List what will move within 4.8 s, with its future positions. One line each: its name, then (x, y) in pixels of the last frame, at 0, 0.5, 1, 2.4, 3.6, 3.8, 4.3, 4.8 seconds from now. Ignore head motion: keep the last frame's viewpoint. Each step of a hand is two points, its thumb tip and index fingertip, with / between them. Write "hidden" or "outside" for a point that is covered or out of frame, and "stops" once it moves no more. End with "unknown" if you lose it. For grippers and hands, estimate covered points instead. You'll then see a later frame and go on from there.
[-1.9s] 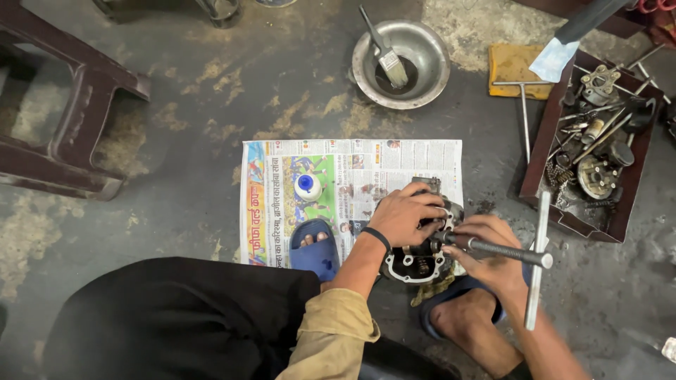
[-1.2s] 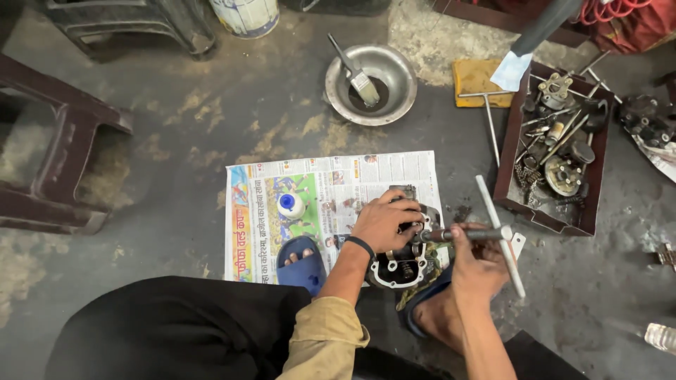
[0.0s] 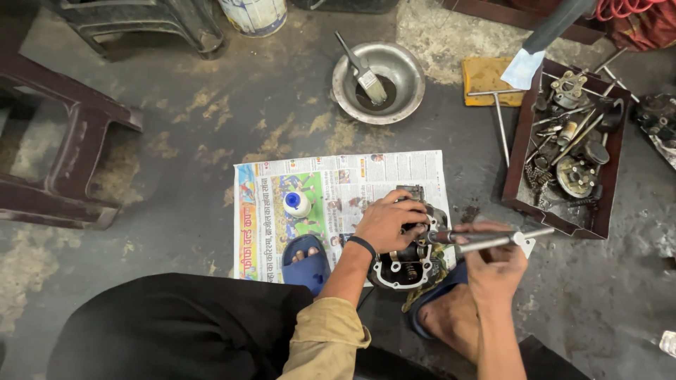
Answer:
T-handle valve spring compressor: (484, 237) (485, 237) (488, 238) (492, 230) (483, 226) stops
left hand: (419, 230)/(424, 221) (420, 229)/(425, 222) (418, 232)/(425, 223) (423, 244)/(427, 227) stops
right hand: (461, 237)/(475, 226) (457, 242)/(475, 219) (449, 242)/(488, 231) (429, 242)/(438, 231) (458, 225)/(466, 211) (456, 224)/(466, 200) (456, 226)/(470, 213) (457, 226)/(467, 208)

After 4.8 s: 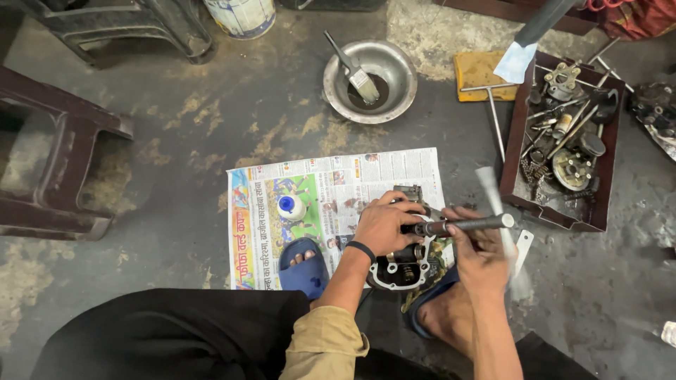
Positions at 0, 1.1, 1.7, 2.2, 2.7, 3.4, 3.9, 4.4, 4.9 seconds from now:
T-handle valve spring compressor: (473, 224) (473, 233) (478, 225) (477, 225) (486, 234) (481, 229) (472, 231) (471, 228) (463, 219)
left hand: (419, 244)/(420, 223) (368, 238)/(374, 234) (375, 248)/(379, 238) (373, 251)/(380, 238) (375, 253)/(382, 237) (412, 249)/(412, 220) (414, 242)/(411, 226) stops
right hand: (450, 227)/(461, 209) (429, 246)/(435, 224) (432, 240)/(431, 222) (426, 246)/(412, 215) (432, 249)/(414, 225) (433, 247)/(420, 225) (420, 245)/(423, 226) (442, 225)/(448, 211) (442, 228)/(447, 205)

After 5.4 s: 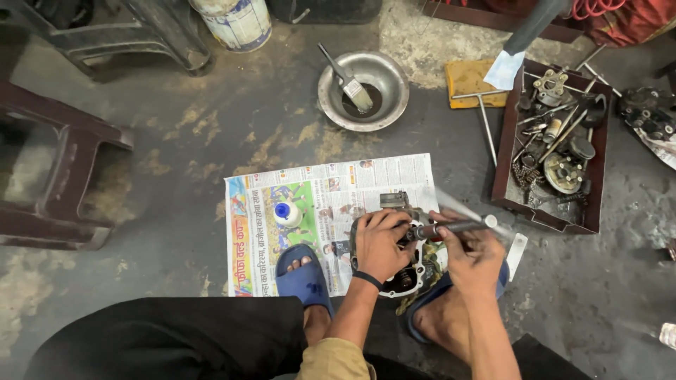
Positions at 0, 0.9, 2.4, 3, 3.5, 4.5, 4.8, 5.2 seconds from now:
left hand: (412, 243)/(407, 230) (413, 243)/(410, 231) (412, 242)/(406, 230) (413, 242)/(407, 231) (409, 253)/(406, 235) (406, 246)/(412, 229) (404, 250)/(412, 223) (404, 255)/(415, 228)
right hand: (442, 230)/(445, 212) (454, 229)/(485, 188) (473, 212)/(483, 210) (464, 210)/(480, 206) (460, 213)/(472, 200) (465, 219)/(472, 193) (472, 217)/(477, 202) (470, 217)/(474, 200)

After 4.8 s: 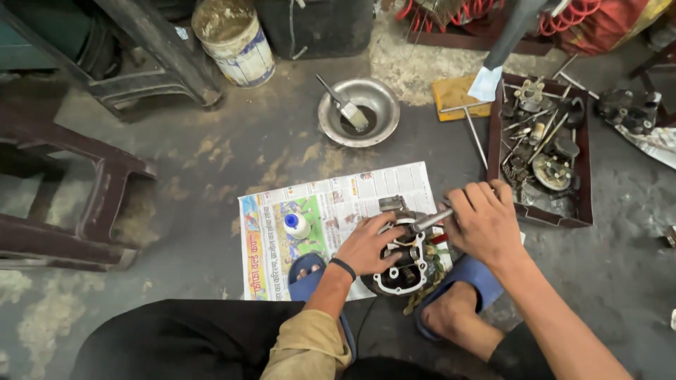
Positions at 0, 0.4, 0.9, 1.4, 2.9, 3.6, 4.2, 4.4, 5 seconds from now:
T-handle valve spring compressor: (444, 214) (441, 215) (436, 219) (445, 220) (443, 217) (430, 221) (442, 215) (441, 219) (443, 223)
left hand: (397, 253)/(402, 228) (399, 259)/(407, 233) (400, 251)/(404, 233) (402, 254)/(406, 236) (399, 250)/(405, 234) (390, 254)/(403, 236) (391, 254)/(401, 236) (389, 254)/(399, 236) (395, 255)/(397, 241)
right hand: (449, 214)/(451, 199) (448, 214)/(448, 197) (450, 207)/(459, 187) (458, 197)/(468, 188) (461, 216)/(470, 211) (431, 215)/(444, 207) (480, 215)/(447, 186) (449, 222)/(461, 217) (446, 210)/(446, 214)

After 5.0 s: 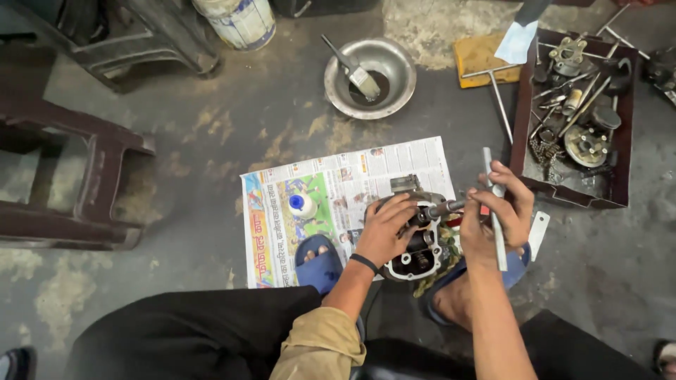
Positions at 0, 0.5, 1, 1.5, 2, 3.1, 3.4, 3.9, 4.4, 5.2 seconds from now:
right hand: (474, 188)/(473, 193) (472, 190)/(472, 195) (473, 197)/(469, 187) (473, 193)/(465, 160) (469, 189)/(465, 169) (481, 171)/(489, 162) (481, 175)/(486, 166) (485, 167)/(477, 155) (483, 187)/(499, 186) (484, 189)/(492, 182)

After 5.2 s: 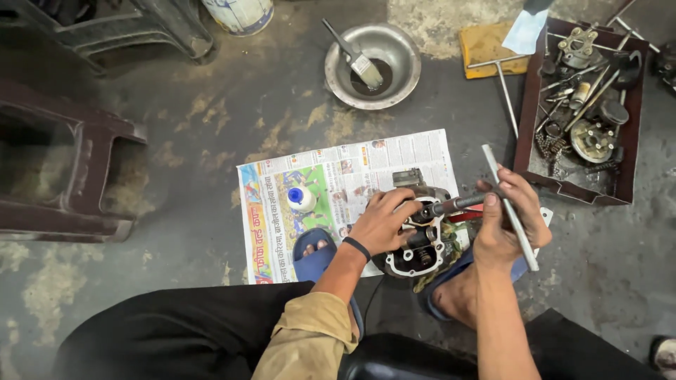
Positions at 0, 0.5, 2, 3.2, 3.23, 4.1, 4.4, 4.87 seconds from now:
T-handle valve spring compressor: (475, 201) (470, 201) (474, 198) (476, 205) (477, 204) (469, 198) (466, 197) (459, 197)
left hand: (411, 235)/(419, 208) (408, 231)/(421, 215) (417, 231)/(418, 214) (420, 230)/(423, 210) (420, 230)/(423, 210) (423, 228)/(424, 210) stops
right hand: (493, 191)/(502, 184) (489, 193)/(497, 186) (483, 193)/(481, 179) (528, 207)/(507, 195) (528, 206)/(507, 194) (492, 178)/(485, 176) (496, 176)/(488, 178) (484, 175)/(482, 170)

